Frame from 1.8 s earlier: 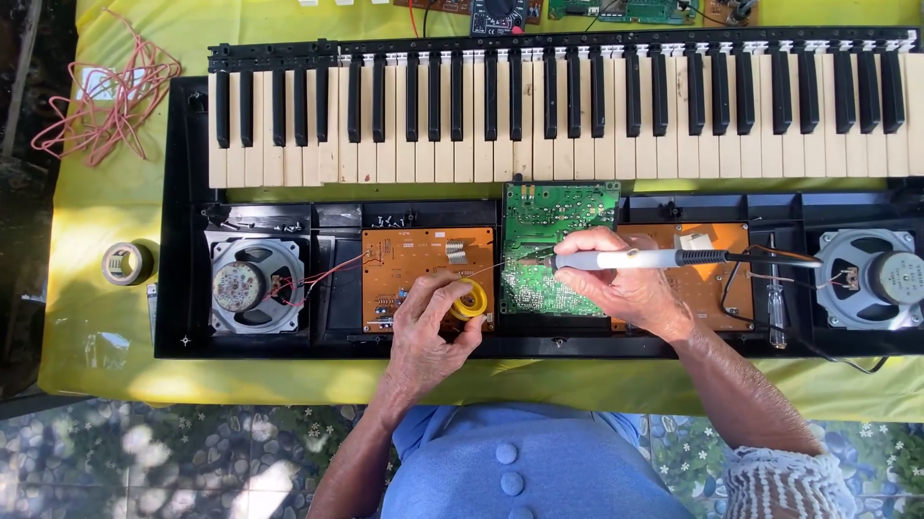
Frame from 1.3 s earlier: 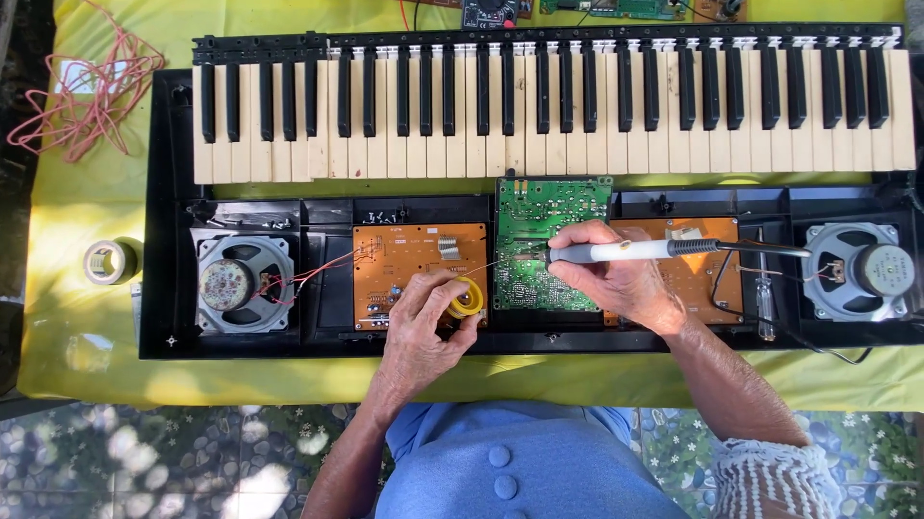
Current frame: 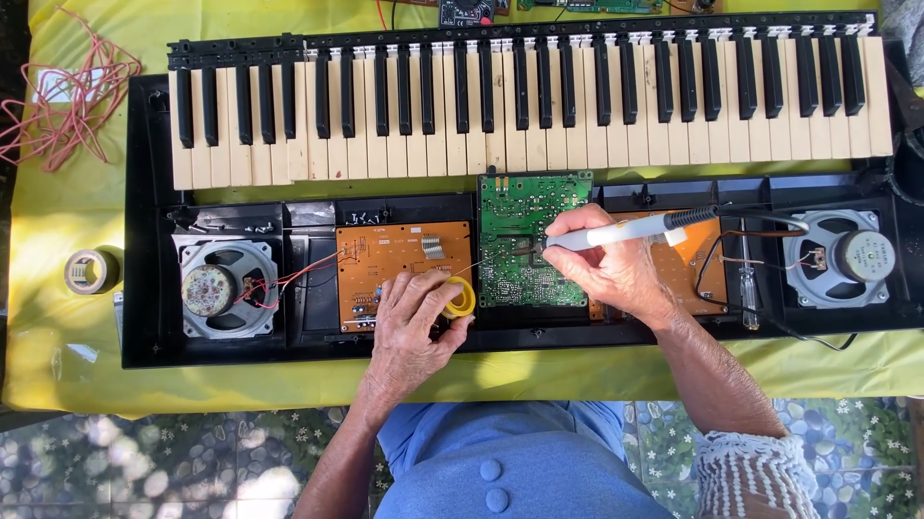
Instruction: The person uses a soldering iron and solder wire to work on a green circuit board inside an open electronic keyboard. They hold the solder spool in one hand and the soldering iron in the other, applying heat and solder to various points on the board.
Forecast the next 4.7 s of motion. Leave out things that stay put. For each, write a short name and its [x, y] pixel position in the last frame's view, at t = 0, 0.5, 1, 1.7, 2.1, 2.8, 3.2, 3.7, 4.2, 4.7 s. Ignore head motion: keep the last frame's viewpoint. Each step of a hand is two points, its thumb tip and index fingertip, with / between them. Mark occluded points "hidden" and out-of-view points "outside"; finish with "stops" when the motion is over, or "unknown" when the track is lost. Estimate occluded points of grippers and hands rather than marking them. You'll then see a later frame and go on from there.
white and grey soldering iron: [609, 234] [602, 236] [683, 224] [709, 196] [700, 203] [690, 196] [662, 183] [676, 194] stops
yellow solder wire spool: [456, 297] [464, 302] [475, 295] [524, 210] [515, 217] [512, 221] stops
left hand: [466, 309]/[461, 291] [470, 315]/[468, 297] [481, 305]/[480, 286] [531, 230]/[534, 198] [521, 235]/[526, 202] [516, 237]/[523, 203] stops
right hand: [547, 255]/[551, 235] [543, 257]/[545, 239] [608, 229]/[615, 210] [625, 191]/[633, 180] [633, 189]/[639, 183] [620, 191]/[623, 185] [599, 187]/[606, 181] [611, 186]/[617, 183] stops

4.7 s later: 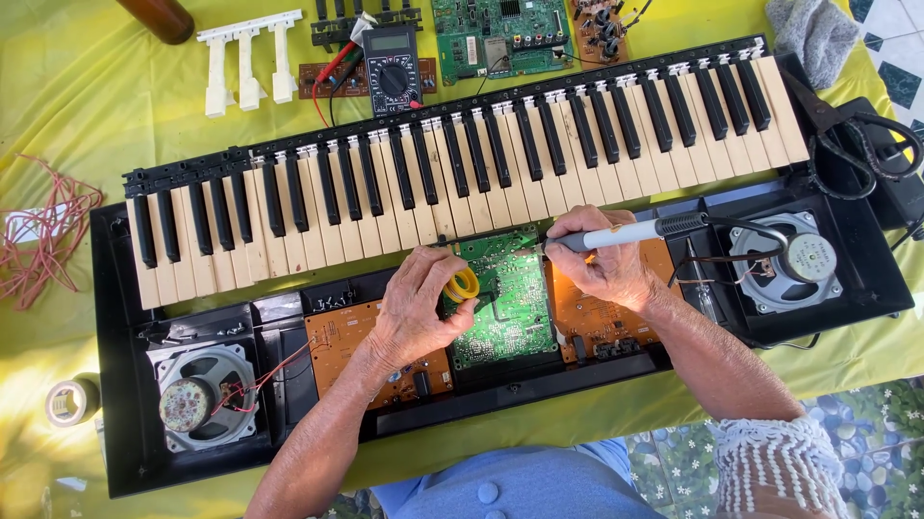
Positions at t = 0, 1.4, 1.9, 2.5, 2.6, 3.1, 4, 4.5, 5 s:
white and grey soldering iron: [609, 236] [604, 238] [597, 243] [601, 238] [600, 238] [597, 245] [592, 253] [585, 250] [607, 252]
left hand: [467, 296]/[466, 267] [463, 293]/[461, 262] [458, 293]/[452, 263] [469, 305]/[467, 274] [469, 303]/[465, 273] [471, 305]/[466, 277] [469, 304]/[464, 276] [467, 306]/[461, 279] [463, 315]/[462, 283]
right hand: [549, 241]/[554, 236] [546, 239]/[548, 231] [538, 246]/[542, 234] [545, 245]/[552, 240] [546, 245]/[552, 240] [539, 253]/[545, 248] [537, 262]/[540, 253] stops

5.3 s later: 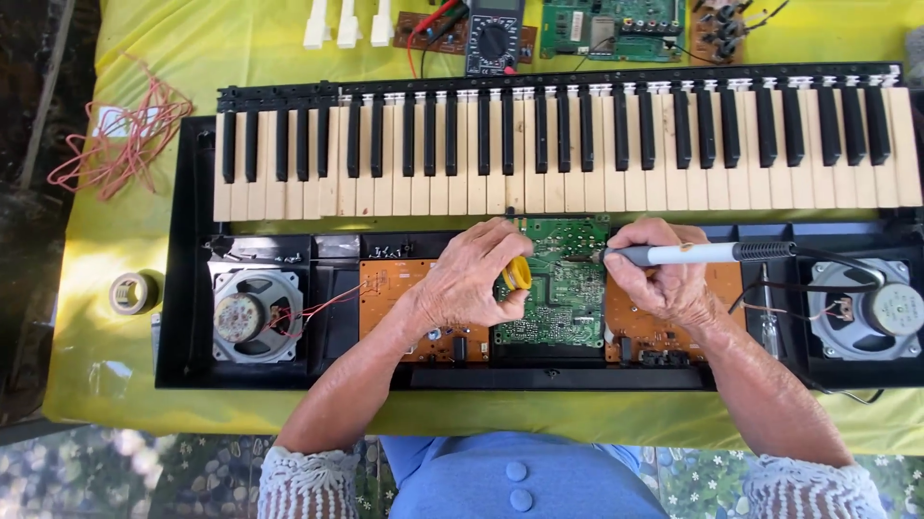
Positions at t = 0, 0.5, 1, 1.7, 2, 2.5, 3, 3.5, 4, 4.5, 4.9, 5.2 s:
white and grey soldering iron: [676, 255] [668, 256] [661, 262] [661, 263] [658, 264] [653, 266] stops
right hand: [604, 251]/[609, 244] [601, 255]/[607, 242] [597, 262]/[602, 252] [598, 264]/[601, 255] [599, 266]/[601, 256] [592, 267]/[596, 259] stops

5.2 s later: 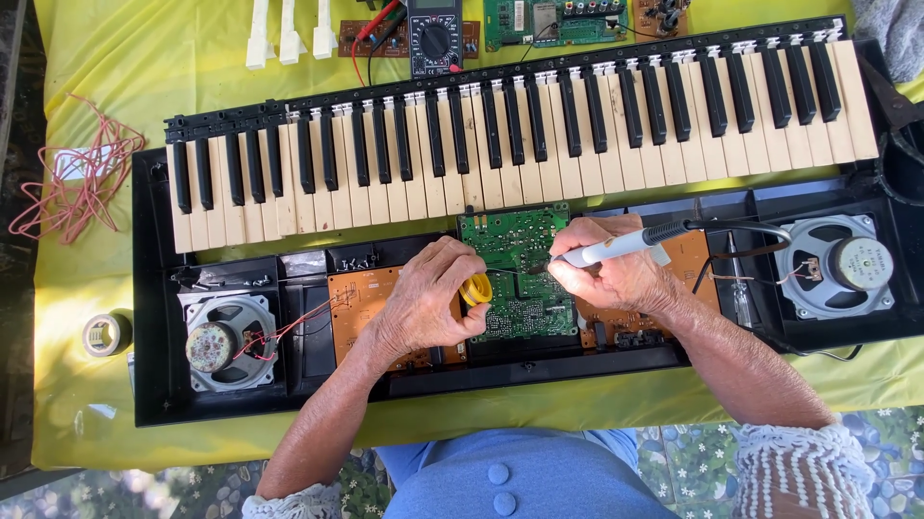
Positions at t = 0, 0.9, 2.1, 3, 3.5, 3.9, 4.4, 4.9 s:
white and grey soldering iron: [605, 249] [598, 250] [598, 245] [610, 231] [600, 231] [603, 232] [614, 227] [615, 223]
yellow solder wire spool: [475, 290] [474, 298] [482, 302] [481, 302] [497, 300] [481, 295] [488, 289] [488, 289]
left hand: [481, 302]/[483, 276] [484, 308]/[482, 285] [490, 317]/[490, 289] [490, 317]/[491, 290] [503, 308]/[501, 288] [490, 301]/[488, 282] [497, 296]/[493, 277] [497, 295]/[494, 275]

